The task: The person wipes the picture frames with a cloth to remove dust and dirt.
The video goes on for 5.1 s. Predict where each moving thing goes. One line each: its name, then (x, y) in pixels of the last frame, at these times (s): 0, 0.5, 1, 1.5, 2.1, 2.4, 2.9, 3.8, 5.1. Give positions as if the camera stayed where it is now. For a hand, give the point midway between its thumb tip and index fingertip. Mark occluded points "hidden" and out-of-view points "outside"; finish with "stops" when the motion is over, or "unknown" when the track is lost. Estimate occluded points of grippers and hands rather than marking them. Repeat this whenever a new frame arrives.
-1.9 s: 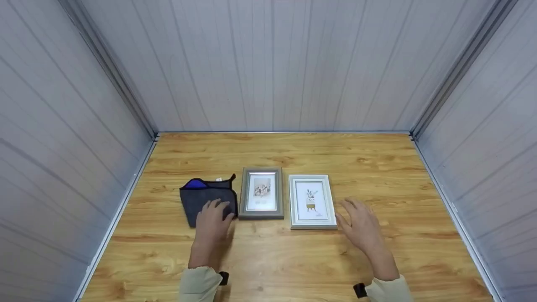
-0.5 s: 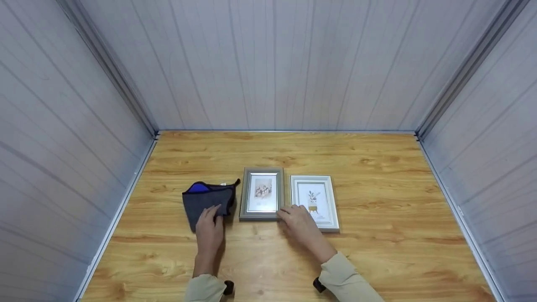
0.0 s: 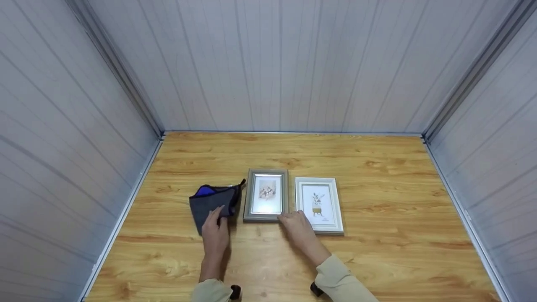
dark gray and blue cloth: (215, 205) (239, 207) (243, 194) (245, 184) (242, 206) (249, 202) (257, 195) (257, 194) (264, 188)
left hand: (223, 209) (253, 212) (255, 199) (257, 187) (255, 212) (265, 207) (273, 201) (273, 197) (279, 195)

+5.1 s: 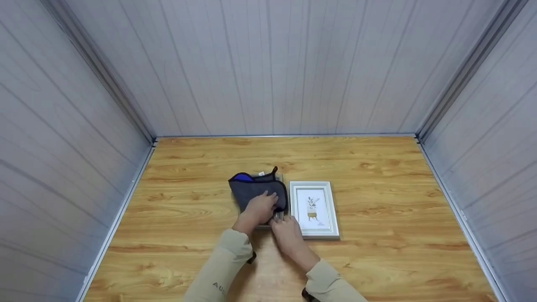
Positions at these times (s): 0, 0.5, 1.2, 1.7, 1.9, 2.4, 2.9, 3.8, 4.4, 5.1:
dark gray and blue cloth: (258, 194) (257, 184) (256, 196) (255, 187) (254, 188) (243, 193) (251, 188) (251, 189) (246, 190) (247, 200)
left hand: (274, 201) (275, 187) (274, 201) (274, 188) (273, 189) (263, 192) (272, 189) (272, 190) (267, 191) (269, 204)

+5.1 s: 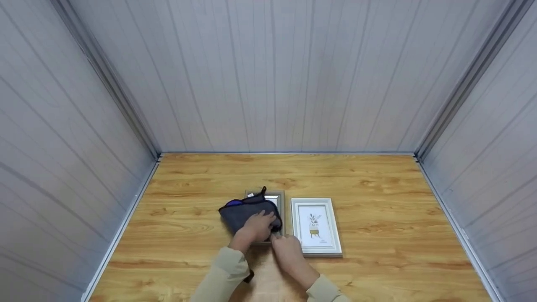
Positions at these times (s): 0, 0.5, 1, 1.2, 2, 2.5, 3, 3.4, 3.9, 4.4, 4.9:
dark gray and blue cloth: (249, 216) (241, 230) (240, 231) (228, 233) (224, 232) (237, 232) (222, 232) (236, 233) (220, 234) (235, 237) (225, 236)
left hand: (271, 220) (264, 237) (259, 240) (252, 240) (247, 239) (261, 239) (244, 240) (262, 240) (245, 239) (261, 239) (248, 239)

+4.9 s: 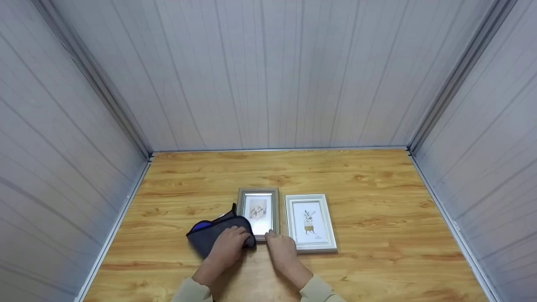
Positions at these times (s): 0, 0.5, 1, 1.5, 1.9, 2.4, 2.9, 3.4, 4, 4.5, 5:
dark gray and blue cloth: (219, 235) (227, 234) (229, 235) (219, 235) (217, 233) (221, 216) (223, 204) (221, 223) (218, 247) (223, 230) (225, 209)
left hand: (243, 237) (251, 237) (253, 237) (242, 237) (242, 233) (245, 214) (246, 202) (245, 219) (243, 234) (246, 219) (247, 198)

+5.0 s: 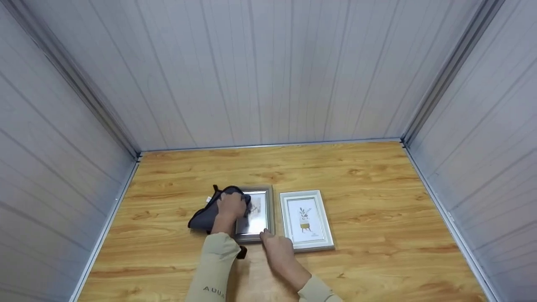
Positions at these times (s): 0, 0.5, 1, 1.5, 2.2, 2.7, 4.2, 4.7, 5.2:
dark gray and blue cloth: (218, 210) (218, 219) (217, 244) (217, 251) (222, 219) (223, 209) (224, 207) (241, 202) (245, 204)
left hand: (240, 197) (236, 194) (237, 223) (235, 229) (241, 205) (247, 196) (247, 197) (266, 192) (269, 193)

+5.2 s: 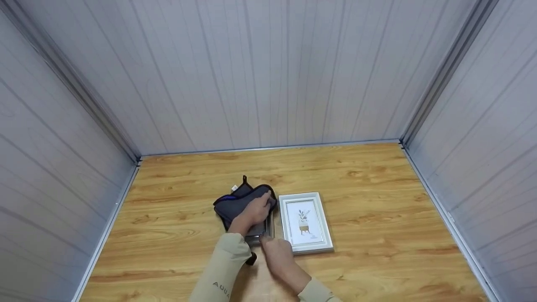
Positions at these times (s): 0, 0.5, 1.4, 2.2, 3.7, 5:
dark gray and blue cloth: (244, 206) (238, 227) (239, 208) (237, 224) (235, 231) (233, 214)
left hand: (268, 196) (264, 227) (265, 203) (262, 227) (263, 232) (257, 208)

